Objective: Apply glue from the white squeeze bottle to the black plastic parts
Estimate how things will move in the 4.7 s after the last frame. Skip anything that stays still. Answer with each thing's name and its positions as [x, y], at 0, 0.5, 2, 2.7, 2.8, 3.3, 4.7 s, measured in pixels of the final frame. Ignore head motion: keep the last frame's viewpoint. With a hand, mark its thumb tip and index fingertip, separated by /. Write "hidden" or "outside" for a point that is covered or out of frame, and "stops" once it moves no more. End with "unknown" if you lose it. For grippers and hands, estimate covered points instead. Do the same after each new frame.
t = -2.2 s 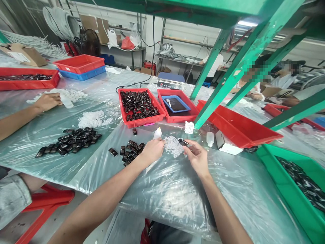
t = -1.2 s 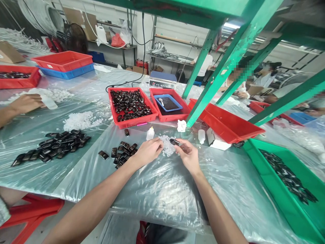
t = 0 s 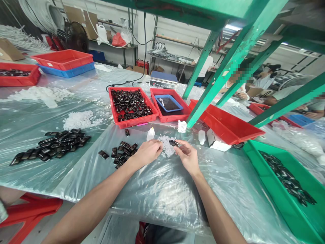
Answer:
left hand: [159, 149]/[159, 153] [161, 147]/[163, 148] [160, 147]/[161, 149] [162, 143]/[163, 145] [164, 141]/[165, 142] [164, 144]/[165, 144] [170, 145]/[172, 143]

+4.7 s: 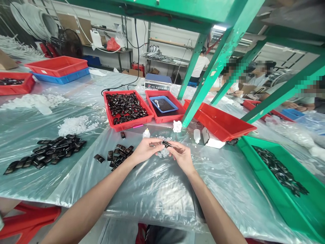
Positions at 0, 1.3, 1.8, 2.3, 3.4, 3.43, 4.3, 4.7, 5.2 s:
black plastic part: [166, 144] hidden hidden hidden [86, 144] stops
black plastic part: hidden hidden hidden [114, 155] [134, 145] [135, 145] [167, 141] [168, 143] [166, 144]
left hand: [166, 145]/[168, 143] [31, 148]/[29, 145] [98, 156]/[100, 154] [122, 150]/[125, 149] [134, 146]/[136, 148] [137, 146]/[139, 146] [169, 144]/[167, 139] [170, 147]/[167, 143] [167, 144]/[166, 141]
right hand: [167, 146]/[167, 142] [157, 167]/[153, 166] unknown

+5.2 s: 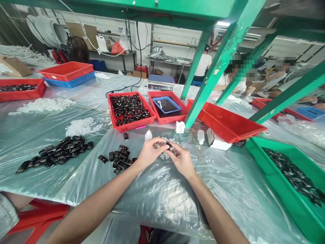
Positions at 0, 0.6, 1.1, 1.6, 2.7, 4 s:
black plastic part: [168, 146] [169, 147] [170, 144] [174, 142] stops
left hand: [169, 145]/[168, 142] [166, 143]/[167, 148] [167, 141]/[168, 141] [166, 141]/[167, 141] [164, 142]/[166, 136] [152, 131]/[156, 130]
right hand: [166, 150]/[165, 142] [168, 150]/[164, 144] [171, 148]/[167, 141] [173, 145]/[172, 139] [171, 146]/[169, 141] [175, 143]/[173, 143]

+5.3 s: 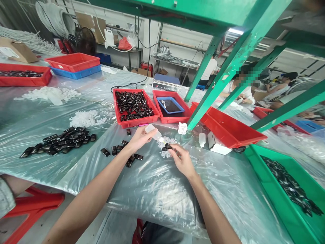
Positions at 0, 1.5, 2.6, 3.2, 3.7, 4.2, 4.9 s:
black plastic part: [167, 147] [167, 147] [174, 140] [174, 141] stops
right hand: [169, 149]/[166, 147] [170, 149]/[166, 147] [177, 143]/[174, 141] [176, 143]/[174, 141] [175, 144]/[173, 142] [177, 144]/[173, 142] [178, 145]/[173, 143]

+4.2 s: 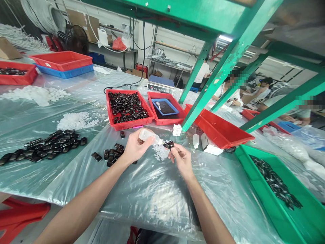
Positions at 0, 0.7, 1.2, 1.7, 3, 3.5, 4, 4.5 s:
left hand: [156, 136]/[154, 137] [155, 136]/[154, 137] [153, 132]/[153, 135] [150, 140]/[149, 134] [153, 153]/[158, 154] [160, 151]/[163, 151] [163, 143]/[161, 141] [162, 144]/[161, 142]
right hand: [171, 146]/[168, 144] [173, 147]/[167, 145] [173, 145]/[170, 143] [175, 144]/[175, 139] [172, 145]/[173, 140] [172, 145]/[172, 140] [167, 149]/[166, 144] [166, 150]/[165, 145]

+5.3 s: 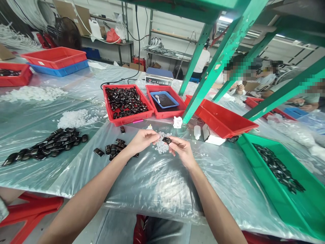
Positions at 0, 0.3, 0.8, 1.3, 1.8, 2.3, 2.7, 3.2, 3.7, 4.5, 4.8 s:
black plastic part: [167, 140] [168, 138] [167, 138] [164, 140] [163, 141] [163, 141] [164, 141] [164, 142] [167, 138] [161, 134] [72, 138]
left hand: [161, 136]/[160, 141] [155, 148]/[157, 150] [156, 146]/[157, 148] [159, 138]/[161, 139] [158, 138]/[159, 141] [160, 138]/[162, 141] [161, 139]/[163, 140] [161, 140]/[163, 142] [161, 138]/[164, 132] [162, 140]/[160, 136] [78, 135]/[74, 133]
right hand: [169, 143]/[166, 138] [170, 141]/[168, 136] [169, 142]/[167, 136] [165, 143]/[164, 140] [164, 144]/[162, 142] [165, 144]/[163, 141] [166, 143]/[163, 141] [166, 145]/[163, 142] [167, 141]/[166, 136] [173, 137]/[171, 133] [176, 134]/[172, 134]

